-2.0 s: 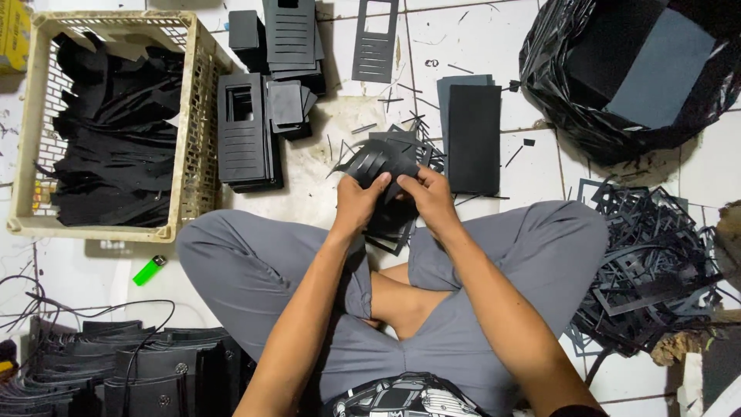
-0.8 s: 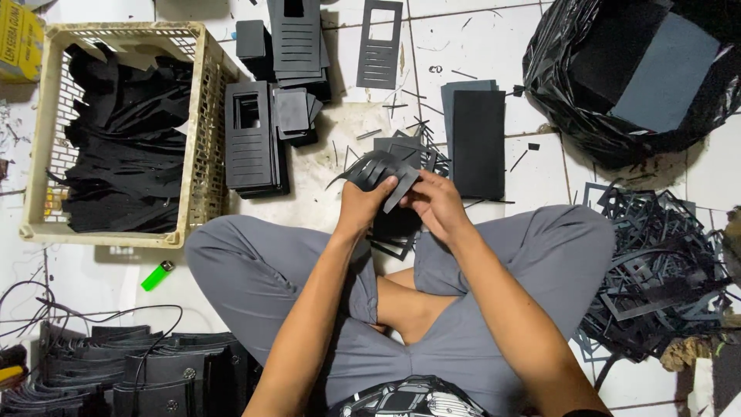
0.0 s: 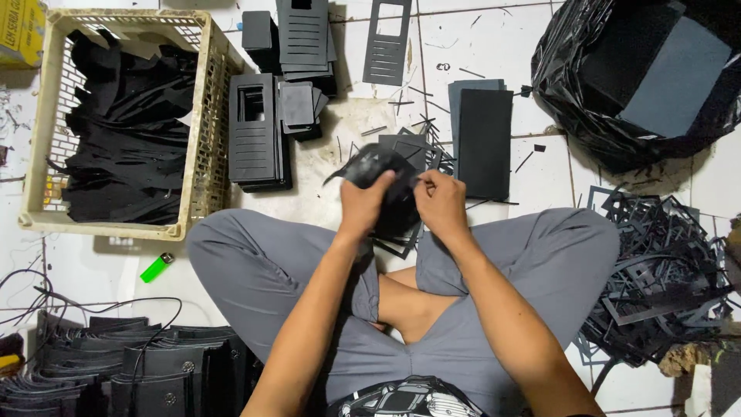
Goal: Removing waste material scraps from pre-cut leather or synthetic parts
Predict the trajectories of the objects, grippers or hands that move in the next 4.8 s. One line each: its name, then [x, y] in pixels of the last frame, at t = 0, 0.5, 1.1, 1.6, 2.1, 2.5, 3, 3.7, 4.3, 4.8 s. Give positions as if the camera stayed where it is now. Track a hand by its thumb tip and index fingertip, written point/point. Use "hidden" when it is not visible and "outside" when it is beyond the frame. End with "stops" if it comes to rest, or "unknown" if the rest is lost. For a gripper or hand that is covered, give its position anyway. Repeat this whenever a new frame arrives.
black slotted leather panel: [368, 164] [379, 175] [329, 173] [260, 127] [254, 128] [248, 123] stops
black slotted leather panel: [484, 144] [484, 144] [484, 144] [484, 144] [484, 144] [484, 144] [484, 144] [481, 138] [454, 159] [399, 186]
left hand: [396, 173]/[382, 165] [398, 199]/[392, 178] [308, 179]/[297, 155] [240, 155]/[232, 138] [237, 157]/[230, 140] [238, 156]/[229, 144] [371, 175]/[376, 162] [457, 192]/[464, 174] [413, 157]/[428, 166] [382, 176]/[392, 173]
right hand: [420, 185]/[417, 183] [411, 187]/[408, 172] [358, 208]/[357, 174] [277, 161]/[286, 141] [274, 161]/[281, 141] [282, 181]/[279, 167] [462, 180]/[455, 175] [505, 163]/[512, 152] [470, 165]/[467, 166] [401, 191]/[413, 152]

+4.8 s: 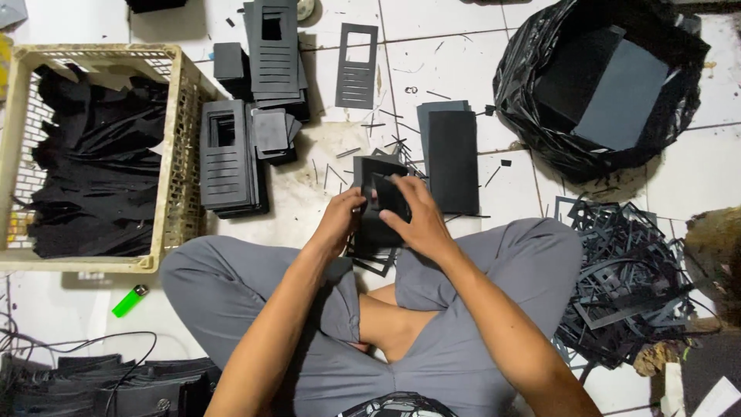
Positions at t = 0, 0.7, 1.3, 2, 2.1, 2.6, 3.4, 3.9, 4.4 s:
black slotted leather panel: [380, 206] [377, 223] [389, 206] [382, 228] [377, 228] [383, 226] [372, 231] [398, 203] [319, 182]
small square leather cutout: [390, 195] [325, 160] [270, 132] stops
black leather border scrap: hidden hidden hidden hidden hidden [386, 182] [370, 190] [394, 197] [394, 207]
left hand: [363, 197]/[373, 193] [358, 200]/[364, 201] [354, 191]/[358, 188] [387, 199]/[388, 203] [388, 198]/[384, 204] [388, 209]/[381, 216] [347, 179]/[343, 185] [393, 215]/[388, 221] [305, 174]/[312, 175]
right hand: [382, 212]/[392, 174] [399, 186]/[394, 171] [288, 170]/[279, 144] [408, 190]/[408, 185] [398, 194]/[396, 188] [397, 187]/[408, 168] [377, 216]/[379, 214] [429, 163]/[415, 164] [386, 217]/[386, 224]

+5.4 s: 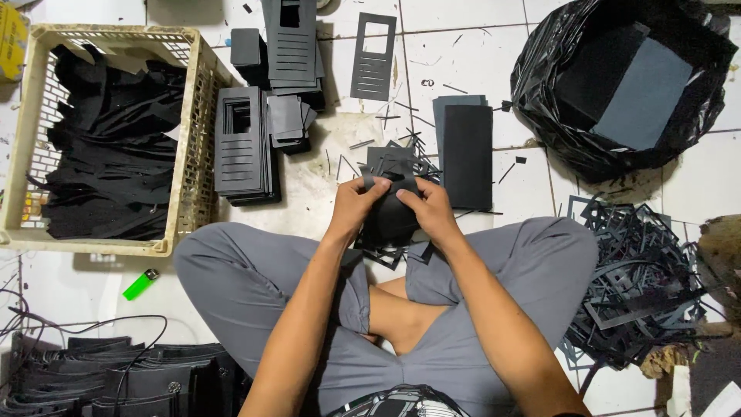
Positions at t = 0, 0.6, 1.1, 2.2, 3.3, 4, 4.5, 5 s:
black slotted leather panel: [391, 199] [389, 192] [392, 199] [393, 194] [389, 184] [385, 178] stops
right hand: [397, 194]/[394, 190] [402, 193]/[401, 187] [402, 193]/[401, 189] [400, 191]/[400, 188] [403, 190]/[401, 189] [408, 192]/[410, 184] [404, 190]/[403, 185] [403, 191]/[403, 190]

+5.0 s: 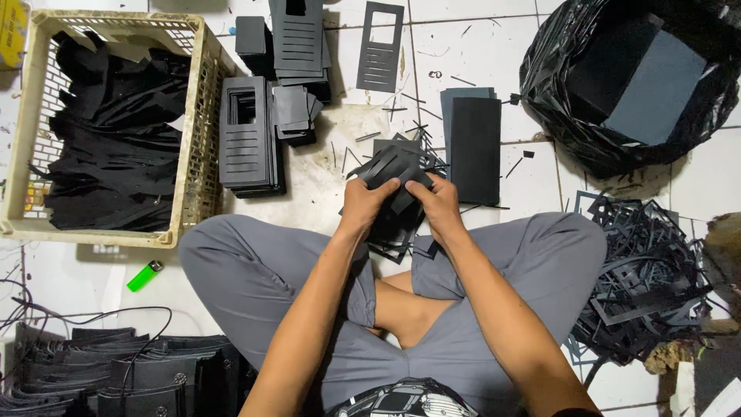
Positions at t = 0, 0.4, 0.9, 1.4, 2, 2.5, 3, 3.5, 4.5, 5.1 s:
black slotted leather panel: [391, 171] [385, 172] [387, 169] [380, 168] [389, 169] [392, 173] [390, 183] stops
left hand: [400, 177]/[392, 184] [400, 178]/[394, 186] [401, 177]/[392, 174] [398, 181]/[392, 183] [402, 181]/[395, 181] [370, 166]/[375, 165] [382, 171]/[389, 170] [379, 174]/[386, 171] [368, 170]/[375, 164] [372, 168]/[380, 166]
right hand: [407, 187]/[408, 186] [405, 191]/[407, 181] [406, 186]/[404, 188] [407, 187]/[406, 183] [422, 173]/[415, 162] [416, 176]/[412, 164] [401, 185]/[404, 162] [404, 179]/[402, 181] [397, 184]/[397, 175] [406, 175]/[406, 176]

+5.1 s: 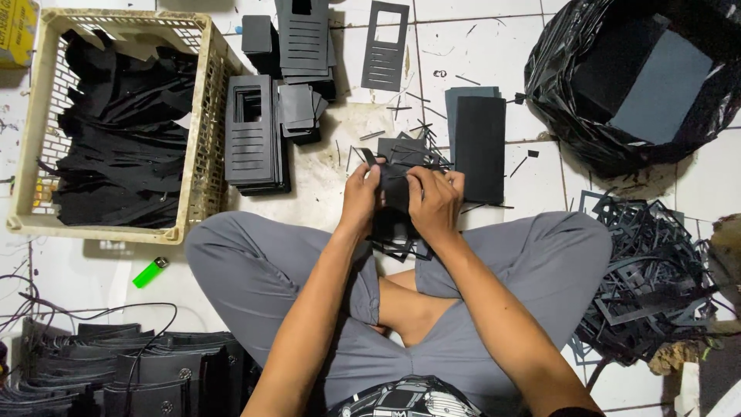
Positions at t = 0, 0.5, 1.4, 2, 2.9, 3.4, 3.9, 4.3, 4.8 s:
black slotted leather panel: [393, 185] [396, 191] [391, 169] [396, 167] [391, 162] [397, 167] [390, 160] [391, 161] [400, 163]
left hand: [376, 167]/[383, 165] [400, 188]/[401, 194] [399, 181]/[400, 184] [403, 189]/[405, 194] [400, 186]/[400, 165] [398, 188]/[397, 161] [397, 188]/[391, 167] [396, 192]/[397, 167] [396, 191]/[401, 167]
right hand: [409, 174]/[409, 175] [424, 173]/[421, 172] [407, 179]/[406, 172] [407, 179]/[409, 178] [407, 177]/[403, 170] [409, 178]/[410, 179] [410, 178]/[409, 169] [406, 182]/[405, 174] [441, 163]/[438, 160]

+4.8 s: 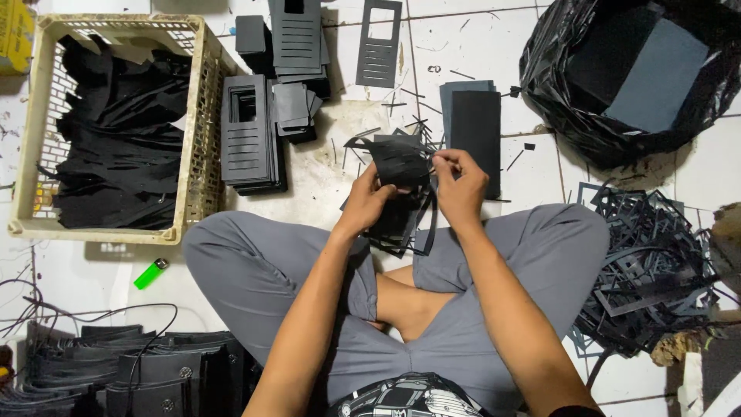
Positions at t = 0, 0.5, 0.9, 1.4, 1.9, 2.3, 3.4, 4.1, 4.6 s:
black slotted leather panel: [397, 161] [410, 173] [383, 193] [241, 112] [239, 133] [225, 125] [243, 125] stops
black pre-cut leather sheet: hidden hidden hidden [396, 183] [396, 183] [396, 183] [395, 186] [389, 155] [398, 166]
left hand: [393, 190]/[398, 165] [398, 204]/[406, 173] [366, 190]/[361, 165] [224, 138]/[202, 105] [229, 158]/[222, 143] [230, 158]/[225, 149] [377, 173]/[378, 178] [374, 163]/[375, 160] [385, 168]/[387, 161]
right hand: [437, 160]/[434, 157] [421, 170]/[422, 154] [399, 194]/[404, 171] [281, 146]/[286, 118] [269, 158]/[273, 139] [311, 205]/[308, 195] [408, 195]/[419, 184] [424, 164]/[426, 149] [401, 176]/[403, 166]

